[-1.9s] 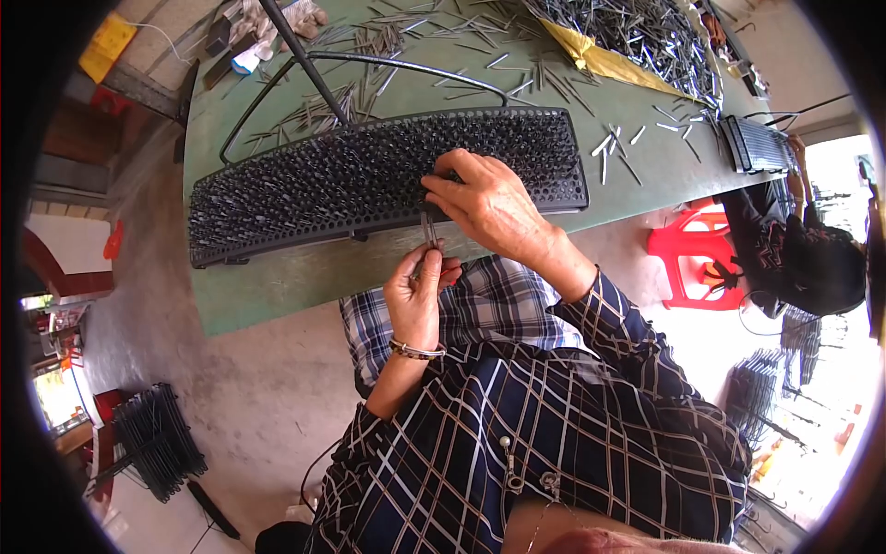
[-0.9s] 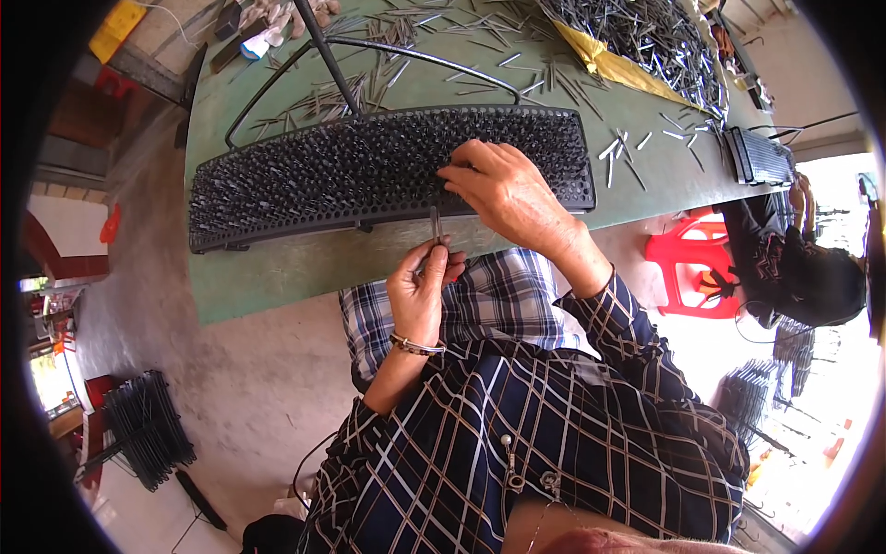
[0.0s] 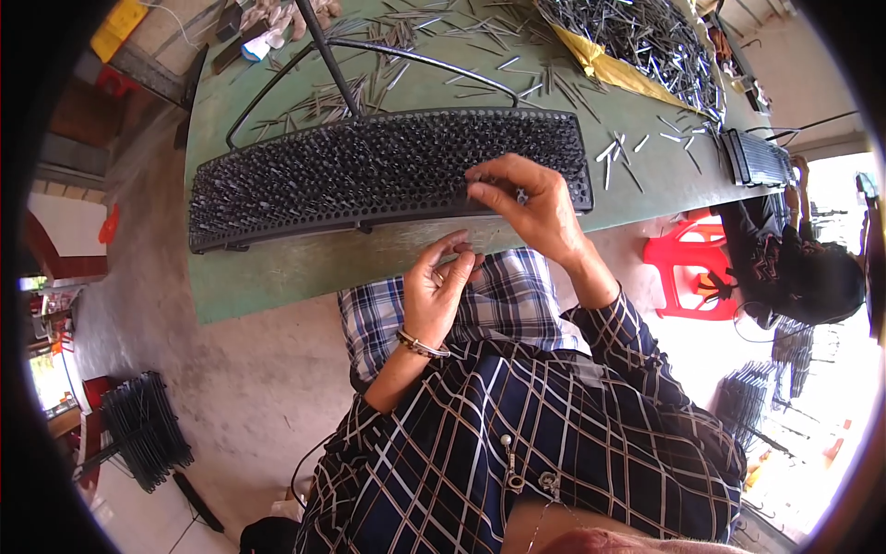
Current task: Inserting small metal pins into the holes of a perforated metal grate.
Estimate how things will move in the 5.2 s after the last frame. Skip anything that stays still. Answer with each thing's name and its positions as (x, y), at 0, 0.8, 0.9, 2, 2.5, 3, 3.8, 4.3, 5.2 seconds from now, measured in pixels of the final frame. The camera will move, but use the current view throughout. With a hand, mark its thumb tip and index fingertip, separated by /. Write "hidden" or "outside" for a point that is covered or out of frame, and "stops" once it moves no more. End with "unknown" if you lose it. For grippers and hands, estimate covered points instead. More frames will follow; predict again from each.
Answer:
small bunch of metal pins: (521, 197) (508, 194) (507, 194) (501, 207) (504, 208) (506, 196) hidden hidden hidden
left hand: (467, 256)/(467, 239) (466, 263)/(469, 250) (466, 263)/(469, 250) (464, 266)/(467, 253) (463, 267)/(467, 255) (456, 263)/(459, 250) (430, 244)/(436, 235) (420, 241)/(427, 234) (424, 258)/(431, 246)
right hand: (477, 195)/(473, 180) (472, 189)/(467, 171) (472, 189)/(466, 171) (475, 199)/(473, 187) (476, 195)/(473, 184) (476, 179)/(472, 165) (341, 80)/(315, 54) (351, 92)/(339, 71) (387, 63)/(396, 55)

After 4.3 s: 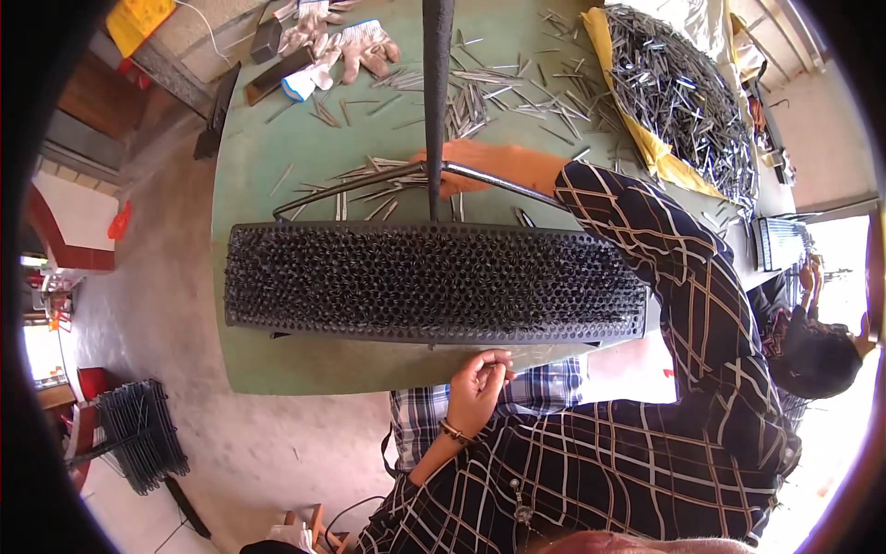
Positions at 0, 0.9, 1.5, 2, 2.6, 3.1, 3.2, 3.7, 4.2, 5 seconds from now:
handful of metal pins: hidden (470, 131) (622, 331) (551, 387) (550, 409) (532, 384) (540, 383) (544, 384) (531, 380) (527, 383)
left hand: (501, 367)/(506, 358) (511, 393)/(517, 380) (609, 385)/(606, 354) (545, 373)/(559, 376) (547, 389)/(555, 392) (541, 379)/(551, 379) (550, 383)/(557, 383) (549, 388)/(554, 389) (534, 385)/(546, 384) (530, 385)/(545, 386)
right hand: (429, 184)/(413, 153) (475, 162)/(482, 149) (631, 362)/(625, 352) (557, 406)/(560, 380) (572, 425)/(568, 407) (592, 390)/(587, 382) (585, 392)/(581, 383) (579, 373)/(573, 363) (591, 344)/(601, 323) (568, 350)/(571, 332)

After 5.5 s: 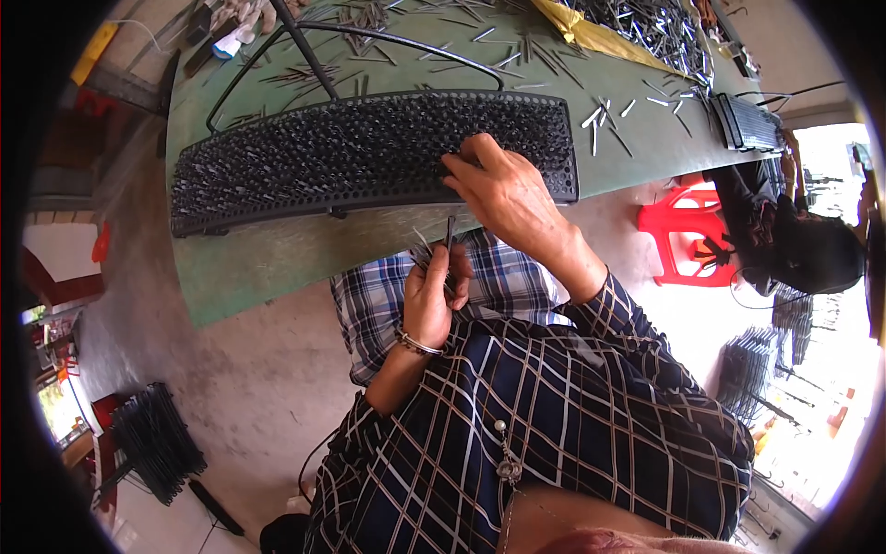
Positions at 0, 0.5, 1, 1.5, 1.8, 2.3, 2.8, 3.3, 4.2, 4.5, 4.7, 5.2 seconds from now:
handful of metal pins: (436, 248) (441, 246) (443, 251) (452, 254) (450, 254) (451, 255) (466, 259) (461, 266) (476, 251) stops
left hand: (435, 247)/(460, 252) (441, 248)/(468, 250) (454, 249)/(476, 246) (465, 254)/(484, 252) (468, 258)/(485, 254) (468, 260)/(486, 255) (482, 271)/(499, 261) (474, 270)/(493, 268) (492, 259)/(512, 257) (493, 265)/(512, 267) (492, 264)/(511, 265) (495, 256)/(517, 261)
right hand: (455, 183)/(450, 159) (461, 226)/(456, 215) (488, 159)/(483, 142) (475, 184)/(462, 163) (476, 185)/(458, 166) (475, 204)/(469, 183) (504, 164)/(502, 149) (491, 180)/(489, 165) (529, 152)/(527, 144) (506, 173)/(506, 160) (502, 178)/(502, 166) (486, 226)/(481, 214)

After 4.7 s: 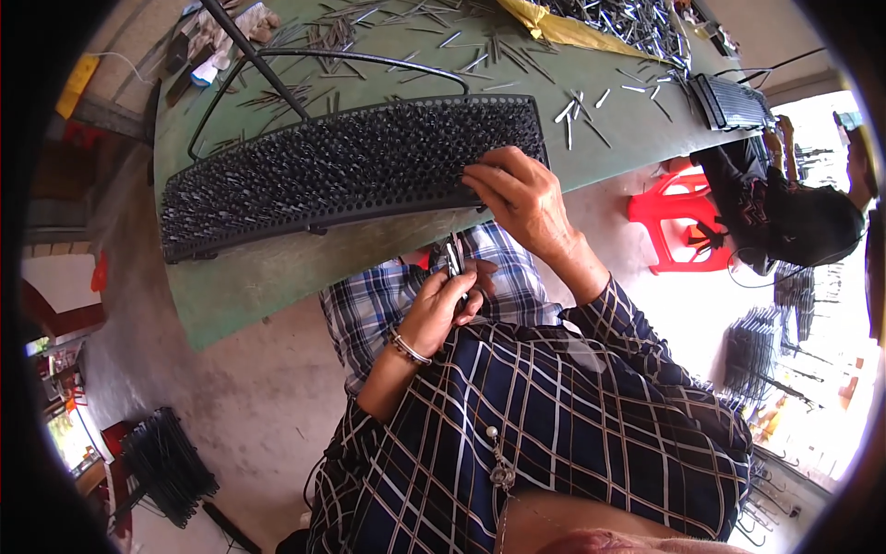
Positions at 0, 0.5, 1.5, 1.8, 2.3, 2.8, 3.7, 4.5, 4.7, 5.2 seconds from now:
handful of metal pins: (455, 259) (459, 258) (457, 238) (455, 243) (460, 253) (450, 256) (458, 256) (488, 237) (495, 230) (491, 208)
left hand: (471, 273)/(492, 272) (473, 265)/(496, 268) (472, 239)/(481, 244) (471, 241)/(486, 243) (475, 246)/(493, 252) (468, 261)/(481, 266) (470, 264)/(492, 261) (489, 248)/(510, 245) (496, 239)/(504, 232) (487, 222)/(497, 219)
right hand: (474, 186)/(473, 174) (460, 236)/(456, 224) (485, 213)/(481, 206) (496, 196)/(493, 191) (500, 167)/(496, 155) (492, 175)/(489, 161) (489, 187)/(473, 170) (499, 222)/(497, 218) (505, 212)/(507, 207) (521, 191)/(520, 185)

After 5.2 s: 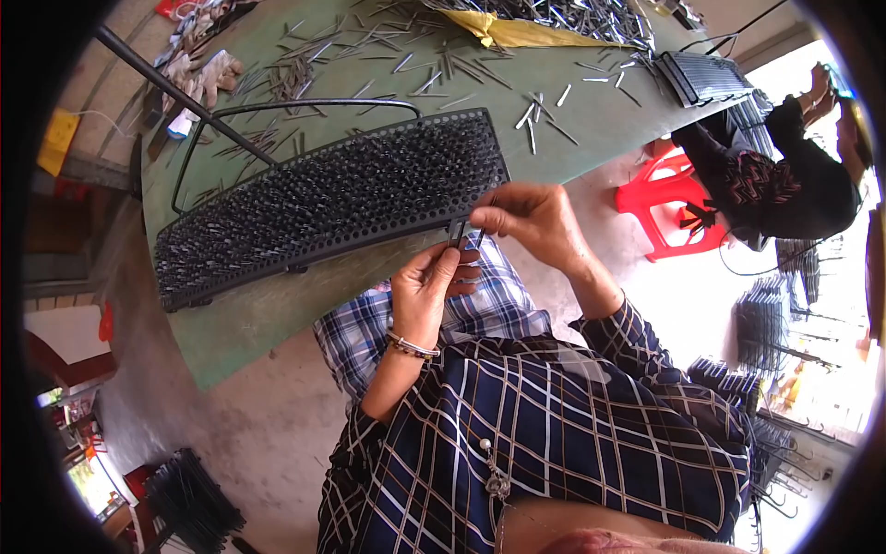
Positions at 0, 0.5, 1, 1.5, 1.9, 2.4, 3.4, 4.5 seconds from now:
handful of metal pins: (455, 235) (439, 242) (444, 250) hidden hidden hidden hidden hidden
bunch of shiny metal pins: (533, 114) (533, 114) (533, 114) (533, 114) (533, 114) (533, 114) (541, 110) (516, 170)
left hand: (452, 250)/(463, 245) (440, 257)/(457, 256) (448, 261)/(462, 257) (461, 268)/(470, 256) (465, 272)/(472, 260) (466, 275)/(472, 262) (469, 274)/(475, 263) (506, 214)/(528, 216)
right hand: (479, 217)/(479, 209) (458, 195)/(456, 173) (452, 242)/(448, 224) (483, 182)/(475, 165) (477, 195)/(471, 177) (480, 204)/(467, 186) (524, 109)/(540, 109) (528, 170)/(527, 174)

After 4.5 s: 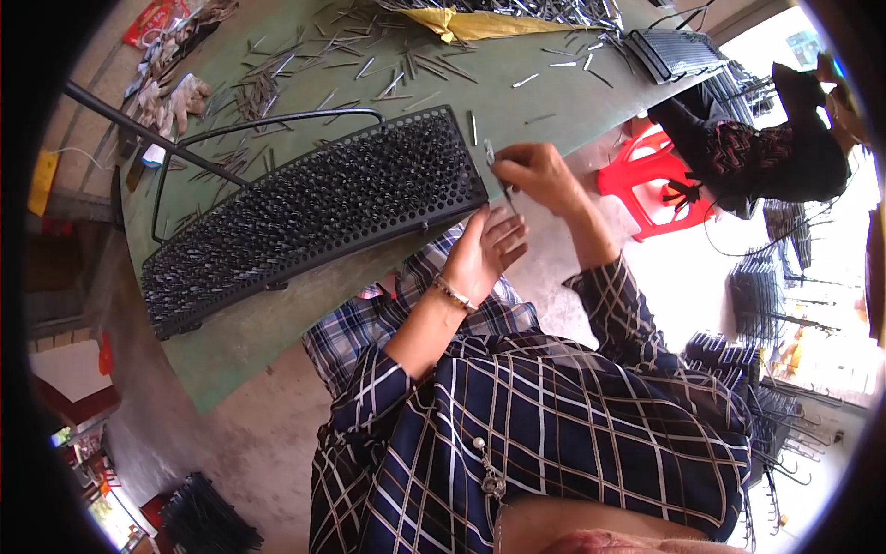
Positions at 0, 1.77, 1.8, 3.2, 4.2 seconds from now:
bunch of shiny metal pins: (496, 166) (484, 230) (483, 230) (466, 237) (457, 222)
left hand: (488, 213)/(511, 213) (482, 245)/(493, 244) (480, 244)/(491, 244) (472, 246)/(487, 249) (458, 241)/(475, 235)
right hand: (508, 166)/(507, 170) (498, 224)/(491, 216) (497, 225)/(490, 216) (474, 182)/(467, 169) (492, 179)/(491, 176)

